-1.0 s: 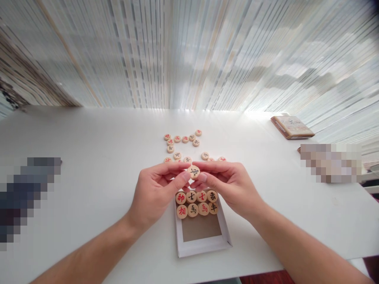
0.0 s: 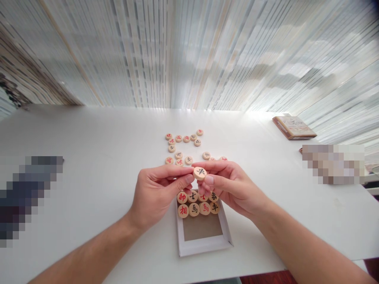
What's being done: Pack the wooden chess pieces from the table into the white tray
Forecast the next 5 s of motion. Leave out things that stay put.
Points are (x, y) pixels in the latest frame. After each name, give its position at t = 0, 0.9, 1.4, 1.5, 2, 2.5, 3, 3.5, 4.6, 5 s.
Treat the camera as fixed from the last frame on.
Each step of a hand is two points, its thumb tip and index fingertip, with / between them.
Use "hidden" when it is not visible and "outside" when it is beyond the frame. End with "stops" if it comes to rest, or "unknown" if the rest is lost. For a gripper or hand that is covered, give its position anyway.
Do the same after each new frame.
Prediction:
wooden chess piece with black chariot character: (200, 174) (198, 177) (197, 176) (197, 176) (200, 176) (199, 178) (202, 184) (201, 186) (201, 180) (197, 178)
left hand: (202, 179)/(198, 171) (199, 175)/(199, 170) (200, 174)/(207, 170) (198, 173)/(206, 169) (202, 176)/(204, 169) (207, 187)/(204, 169) (202, 191)/(205, 179) (202, 195)/(205, 183) (205, 190)/(202, 175) (198, 175)/(197, 173)
right hand: (202, 179)/(192, 165) (192, 192)/(195, 173) (193, 181)/(193, 172) (192, 182)/(193, 173) (193, 188)/(198, 176) (199, 179)/(198, 174) (197, 197)/(193, 178) (199, 193)/(190, 178) (202, 179)/(198, 180) (195, 187)/(195, 173)

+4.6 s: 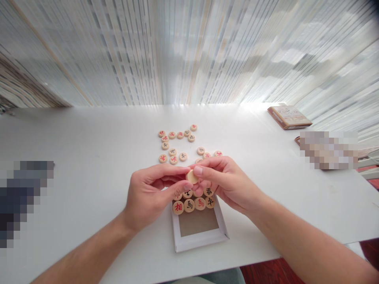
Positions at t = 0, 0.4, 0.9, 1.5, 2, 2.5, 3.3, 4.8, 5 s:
wooden chess piece with black chariot character: (192, 177) (188, 174) (188, 170) (186, 173) (205, 167) (218, 204) (211, 202) stops
left hand: (196, 186)/(192, 172) (189, 172)/(188, 169) (189, 168)/(188, 166) (189, 172)/(187, 160) (173, 164)/(178, 156) (178, 171)/(182, 167) (179, 171)/(183, 168) (152, 147)/(154, 148) (155, 150)/(157, 151)
right hand: (191, 175)/(188, 176) (185, 184)/(186, 170) (184, 186)/(184, 166) (186, 182)/(180, 171) (203, 179)/(203, 167) (221, 209)/(216, 203) (215, 207)/(213, 208) (217, 128)/(213, 138) (215, 131)/(212, 143)

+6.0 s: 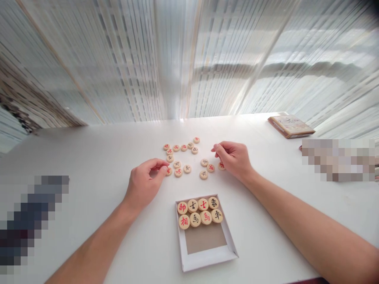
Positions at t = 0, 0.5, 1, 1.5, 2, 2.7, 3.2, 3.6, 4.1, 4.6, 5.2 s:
wooden chess piece with red chariot character: (197, 140) (197, 140) (205, 148) (207, 152) (192, 162) (189, 183) stops
left hand: (166, 167)/(168, 167) (166, 168)/(169, 168) (166, 168)/(170, 168) (167, 168)/(171, 169) (173, 168)/(176, 168) (190, 182)/(194, 185) (192, 185)/(196, 187) (190, 182)/(193, 176) (195, 188)/(193, 177) (194, 194)/(200, 184) (193, 191)/(196, 178)
right hand: (215, 146)/(212, 154) (209, 142)/(200, 138) (207, 149)/(201, 150) (204, 154)/(207, 151) (190, 164)/(194, 157) (188, 180)/(192, 181) (185, 191)/(194, 184) (188, 183)/(189, 178) (188, 190)/(185, 175) (186, 195)/(184, 184) (190, 189)/(181, 179)

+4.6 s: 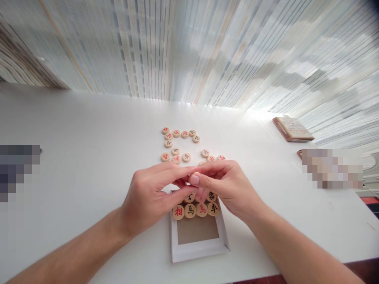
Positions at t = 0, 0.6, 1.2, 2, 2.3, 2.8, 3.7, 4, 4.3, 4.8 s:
wooden chess piece with red chariot character: (192, 177) (193, 174) (198, 184) (197, 182) (198, 183) (199, 184) (197, 177) (196, 174) (198, 180) (196, 176)
left hand: (195, 184)/(206, 174) (195, 182)/(202, 168) (193, 188)/(209, 179) (199, 189)/(208, 178) (195, 188)/(209, 178) (195, 189)/(210, 177) (191, 185)/(204, 166) (191, 181)/(201, 167) (196, 189)/(205, 173) (197, 188)/(198, 173)
right hand: (187, 185)/(184, 173) (194, 179)/(183, 167) (187, 203)/(194, 184) (190, 184)/(195, 187) (188, 204)/(197, 185) (192, 206)/(198, 185) (195, 198)/(195, 172) (193, 190)/(194, 169) (192, 199)/(194, 178) (195, 184)/(191, 170)

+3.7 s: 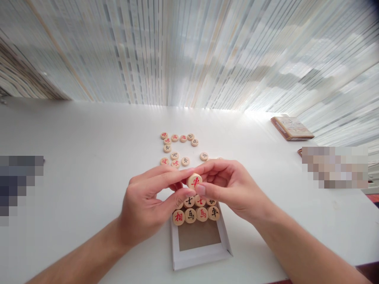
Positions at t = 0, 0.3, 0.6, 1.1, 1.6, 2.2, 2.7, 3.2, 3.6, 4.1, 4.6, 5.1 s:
wooden chess piece with red chariot character: (195, 182) (194, 179) (196, 185) (193, 181) (192, 175) (192, 174) (191, 174) (191, 181) (192, 183) (188, 176) (192, 183) (194, 180)
left hand: (190, 190)/(200, 171) (189, 186)/(198, 172) (194, 194)/(201, 178) (195, 193)/(195, 178) (185, 183)/(196, 175) (192, 182)/(194, 167) (195, 180)/(190, 169) (197, 194)/(192, 176) (195, 192)/(191, 178) (193, 183)/(189, 173) (197, 194)/(204, 179) (199, 190)/(198, 174)
right hand: (192, 203)/(192, 177) (191, 195)/(191, 174) (189, 205)/(192, 183) (193, 190)/(188, 175) (190, 193)/(190, 175) (194, 181)/(190, 166) (191, 180)/(185, 168) (194, 181)/(183, 171) (194, 178)/(186, 178) (185, 193)/(187, 182) (185, 189)/(197, 190) (192, 181)/(189, 180)

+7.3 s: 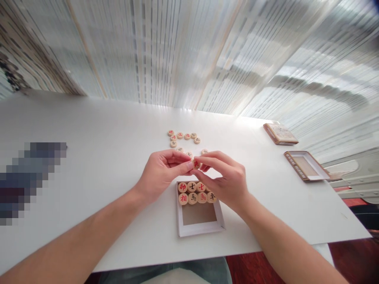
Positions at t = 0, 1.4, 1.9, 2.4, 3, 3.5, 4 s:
wooden chess piece with red chariot character: (195, 163) (184, 217) (183, 211) stops
left hand: (197, 163)/(192, 161) (187, 159)/(188, 162) (188, 159)/(188, 163) (184, 154)/(184, 158) (177, 148)/(177, 152) (179, 150)/(179, 152) (190, 157)/(189, 159)
right hand: (195, 168)/(191, 162) (190, 219)/(185, 224) (189, 215)/(185, 221) (198, 214)/(193, 216) (209, 156)/(208, 157) (213, 155)/(208, 152) (203, 162)/(204, 158)

